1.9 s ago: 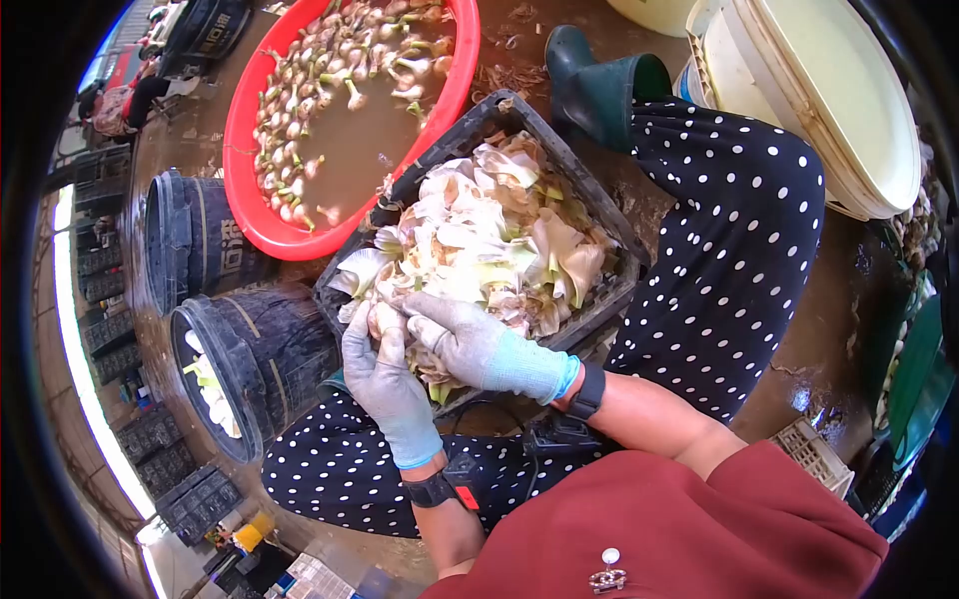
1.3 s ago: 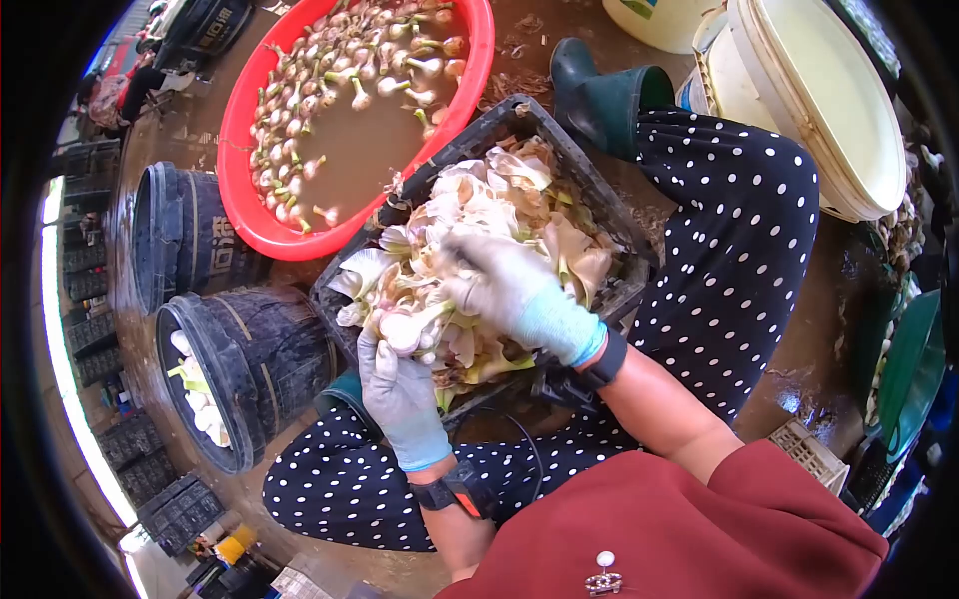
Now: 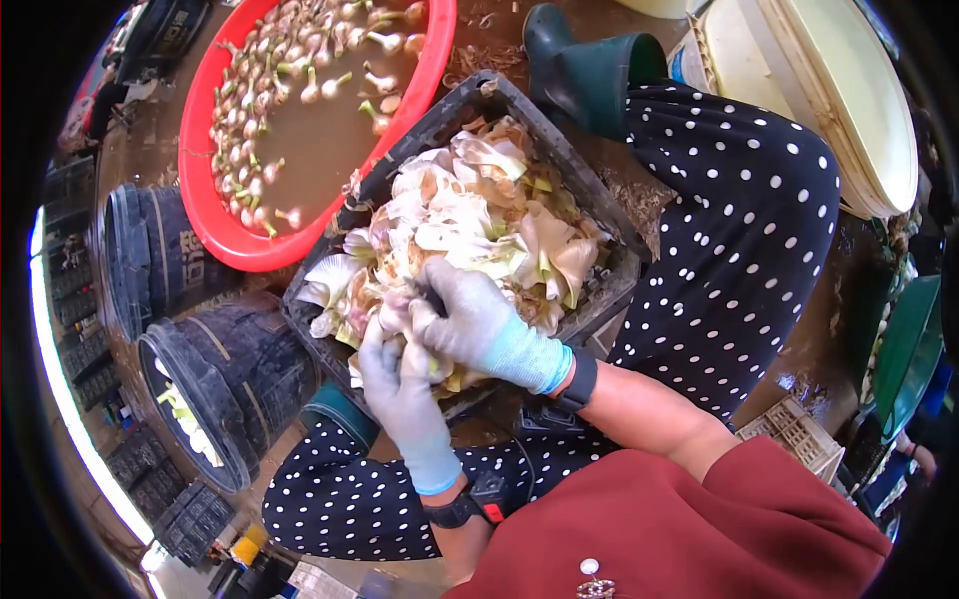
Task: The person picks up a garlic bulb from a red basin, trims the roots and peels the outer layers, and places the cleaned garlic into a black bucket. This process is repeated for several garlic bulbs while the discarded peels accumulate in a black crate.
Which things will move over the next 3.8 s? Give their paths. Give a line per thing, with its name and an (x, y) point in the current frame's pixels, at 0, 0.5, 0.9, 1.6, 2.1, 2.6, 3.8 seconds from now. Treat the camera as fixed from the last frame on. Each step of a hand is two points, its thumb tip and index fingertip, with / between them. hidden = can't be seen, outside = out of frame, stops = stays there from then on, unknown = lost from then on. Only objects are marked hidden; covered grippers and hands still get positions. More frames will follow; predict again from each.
garlic bulb: (399, 316) (354, 345) outside hidden hidden hidden hidden
garlic bulb: hidden hidden hidden (378, 111) (366, 298) (355, 356) (397, 341)
small black knife: (430, 297) (419, 302) (425, 284) (435, 253) (399, 296) (440, 252) hidden
left hand: (414, 345)/(383, 316) (367, 370)/(352, 344) (682, 25)/outside (380, 117)/(381, 105) (368, 311)/(344, 275) (347, 380)/(331, 331) (415, 352)/(398, 322)
right hand: (418, 304)/(427, 292) (401, 322)/(405, 298) (432, 280)/(427, 271) (432, 269)/(428, 236) (414, 320)/(382, 263) (427, 274)/(426, 227) (408, 342)/(408, 335)

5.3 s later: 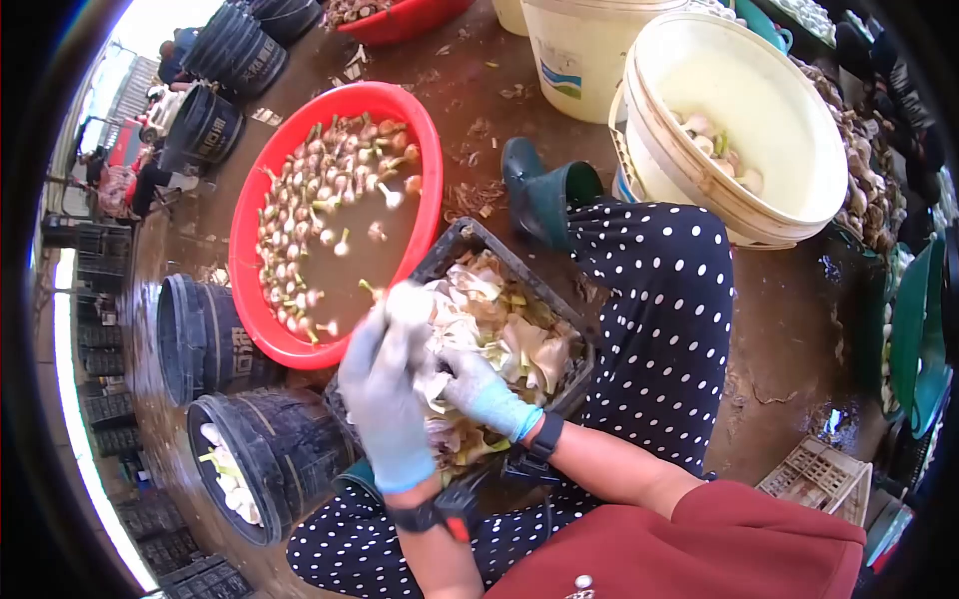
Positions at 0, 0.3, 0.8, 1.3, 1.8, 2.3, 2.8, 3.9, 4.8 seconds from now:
garlic bulb: (376, 294) (375, 296) (374, 301) (386, 382) (389, 403) (397, 414) (403, 422) (406, 408) (377, 415)
small black knife: hidden hidden (437, 359) (410, 381) (411, 399) (416, 383) (420, 414) (427, 393) (438, 386)
left hand: (397, 323)/(399, 293) (434, 250)/(438, 234) (378, 301)/(377, 293) (381, 391)/(376, 370) (393, 410)/(376, 393) (396, 420)/(380, 401) (400, 425)/(396, 401) (404, 412)/(393, 395) (359, 423)/(363, 393)
right hand: (432, 375)/(426, 352) (443, 372)/(449, 359) (438, 368)/(447, 356) (411, 397)/(399, 364) (413, 409)/(398, 391) (414, 397)/(430, 391) (423, 430)/(429, 414) (415, 406)/(427, 394) (426, 399)/(433, 385)

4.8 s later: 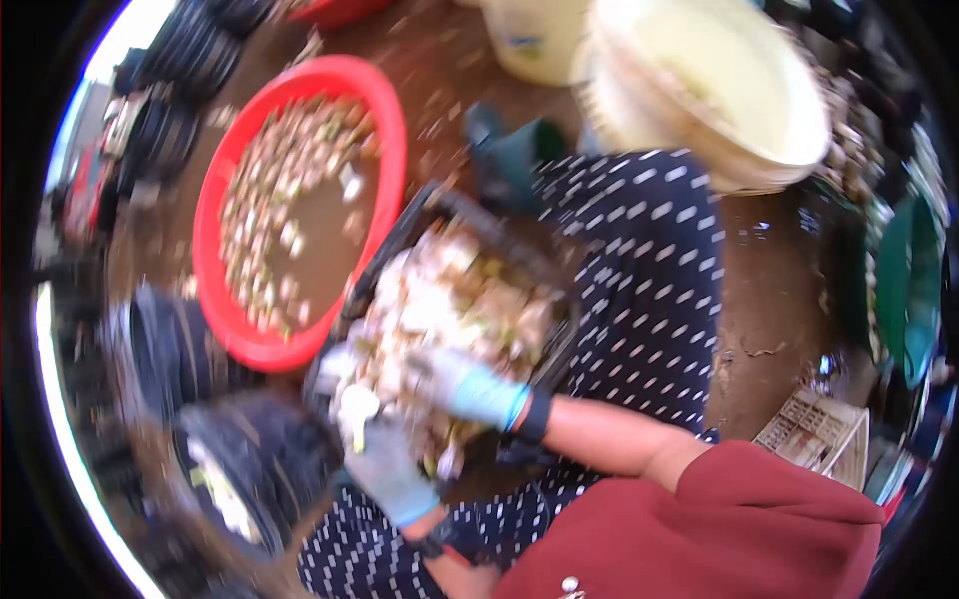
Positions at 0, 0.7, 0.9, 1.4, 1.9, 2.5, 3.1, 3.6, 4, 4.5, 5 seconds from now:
garlic bulb: (354, 225) (354, 225) (364, 224) (344, 345) (364, 390) (375, 403) (399, 391) (403, 406) (399, 404) (397, 412) (385, 431)
small black knife: (418, 365) (420, 347) (418, 331) hidden hidden (425, 330) (406, 371) (409, 375) (406, 396) (402, 399) (397, 415)
left hand: (340, 415)/(341, 383) (337, 221)/(341, 233) (359, 210)/(362, 220) (344, 358)/(325, 334) (376, 406)/(347, 386) (373, 424)/(351, 397) (393, 397)/(391, 374) (400, 407)/(392, 386) (399, 408)/(401, 391) (392, 416)/(390, 398) (381, 432)/(379, 418)
right hand: (406, 380)/(412, 365) (414, 352)/(410, 332) (413, 338)/(414, 324) (392, 365)/(372, 316) (392, 390)/(371, 372) (424, 344)/(424, 322) (410, 389)/(420, 376) (420, 390)/(425, 376) (415, 402)/(418, 385) (410, 413)/(422, 394) (394, 430)/(407, 412)

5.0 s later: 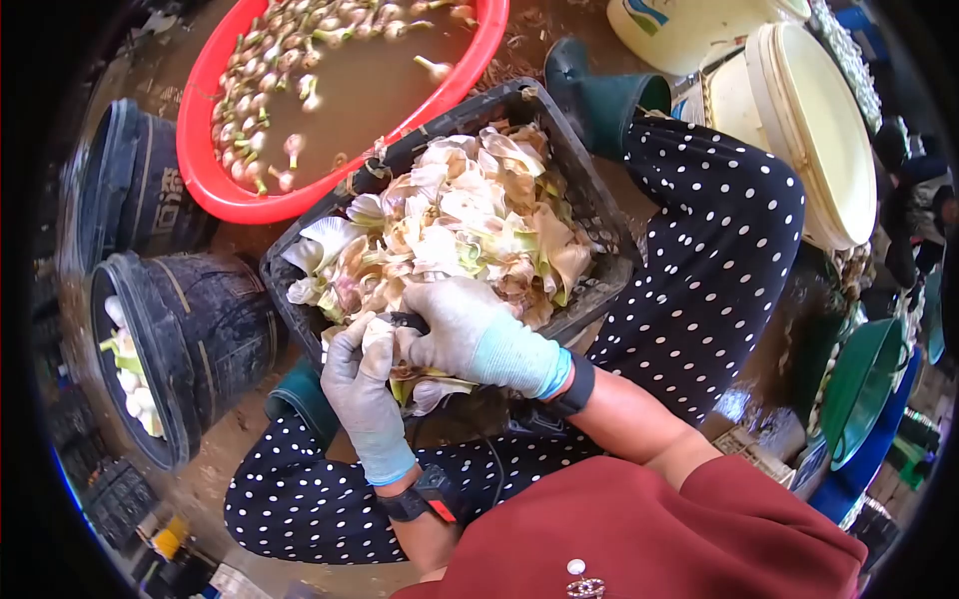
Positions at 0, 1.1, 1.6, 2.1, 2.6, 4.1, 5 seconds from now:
garlic bulb: (381, 338) (353, 343) (373, 336) (370, 300) hidden hidden hidden
white garlic bulb: (439, 70) (439, 70) (439, 70) (439, 70) (439, 70) (439, 70) (395, 75)
small black knife: (406, 320) hidden (408, 287) hidden hidden (457, 237) (474, 221)
left hand: (377, 339)/(373, 319) (345, 354)/(329, 327) (337, 350)/(352, 317) (349, 323)/(344, 254) (718, 85)/(726, 63) (393, 24)/(398, 26) (385, 91)/(373, 66)
right hand: (399, 340)/(419, 320) (369, 347)/(387, 342) (411, 303)/(423, 285) (413, 278)/(419, 252) (450, 280)/(441, 268) (455, 241)/(451, 227) (478, 214)/(473, 184)

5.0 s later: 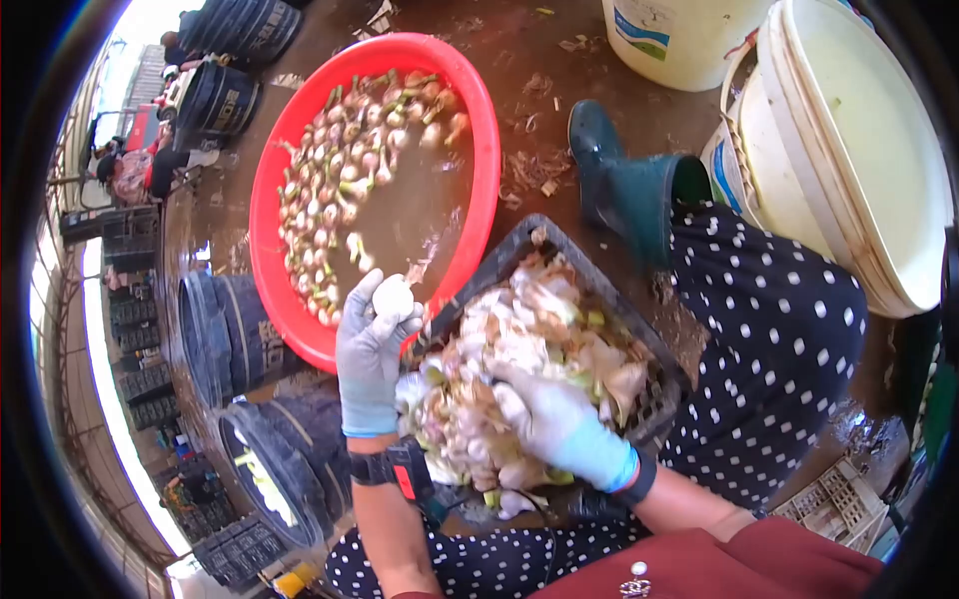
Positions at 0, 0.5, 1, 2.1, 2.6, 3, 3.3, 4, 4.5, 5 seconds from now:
white garlic bulb: (393, 298) (430, 431) hidden hidden hidden hidden hidden hidden hidden hidden
garlic bulb: (367, 302) (367, 302) (367, 302) (429, 421) (443, 429) (439, 437) (460, 439) (466, 435) (463, 416) (458, 409)
small black knife: (506, 395) (509, 394) hidden (458, 451) (478, 447) (494, 418) (473, 456) (506, 419) (551, 377) (525, 384)
left hand: (392, 311)/(378, 273) (404, 452)/(420, 402) (717, 262)/(673, 144) (435, 459)/(411, 433) (448, 462)/(424, 443) (425, 482)/(414, 447) (449, 461)/(449, 432) (460, 470)/(448, 430) (460, 446)/(449, 420) (463, 459)/(465, 439)
right hand: (499, 404)/(495, 370) (482, 413)/(476, 400) (532, 365)/(525, 351) (460, 473)/(446, 427) (460, 457)/(465, 444) (486, 433)/(476, 401) (483, 470)/(494, 450) (478, 448)/(478, 427) (511, 385)/(505, 382) (507, 392)/(512, 386)

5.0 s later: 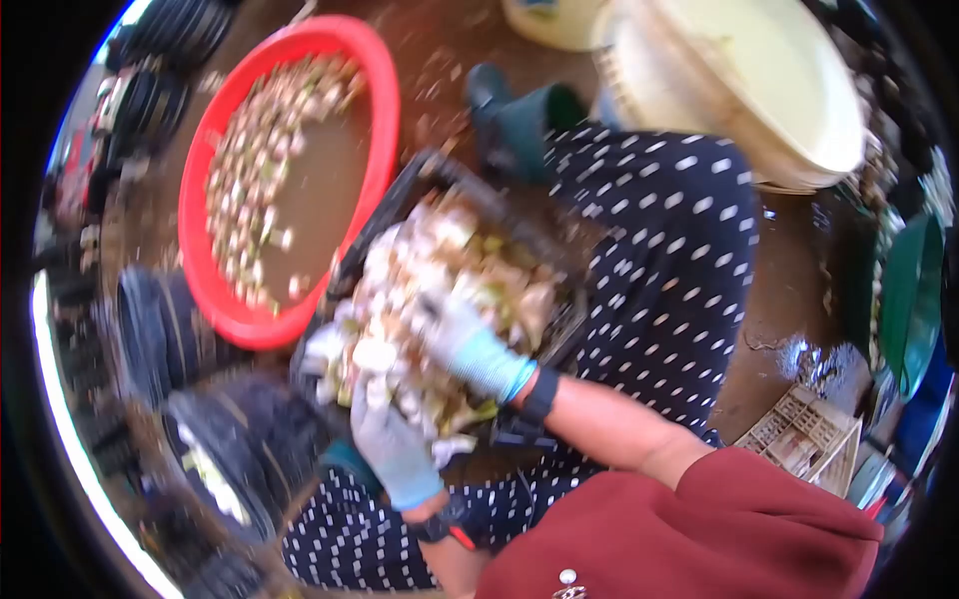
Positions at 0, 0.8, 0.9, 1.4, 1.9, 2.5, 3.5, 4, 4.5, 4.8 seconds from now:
garlic bulb: (285, 238) (306, 272) (308, 275) (334, 312) (355, 376) (365, 387) hidden hidden (386, 375) (370, 377)
small black knife: (429, 307) (414, 302) (418, 299) (369, 318) (379, 340) (392, 364) hidden hidden (390, 365) (442, 271)
left hand: (375, 386)/(376, 368) (291, 229)/(284, 219) (285, 230)/(278, 218) (333, 327)/(318, 297) (359, 386)/(336, 363) (357, 406)/(348, 368) unknown
right hand: (410, 314)/(417, 312) (415, 321)/(410, 295) (413, 319)/(409, 294) (382, 340)/(360, 293) (385, 376)/(363, 348) (386, 388)/(382, 358) unknown

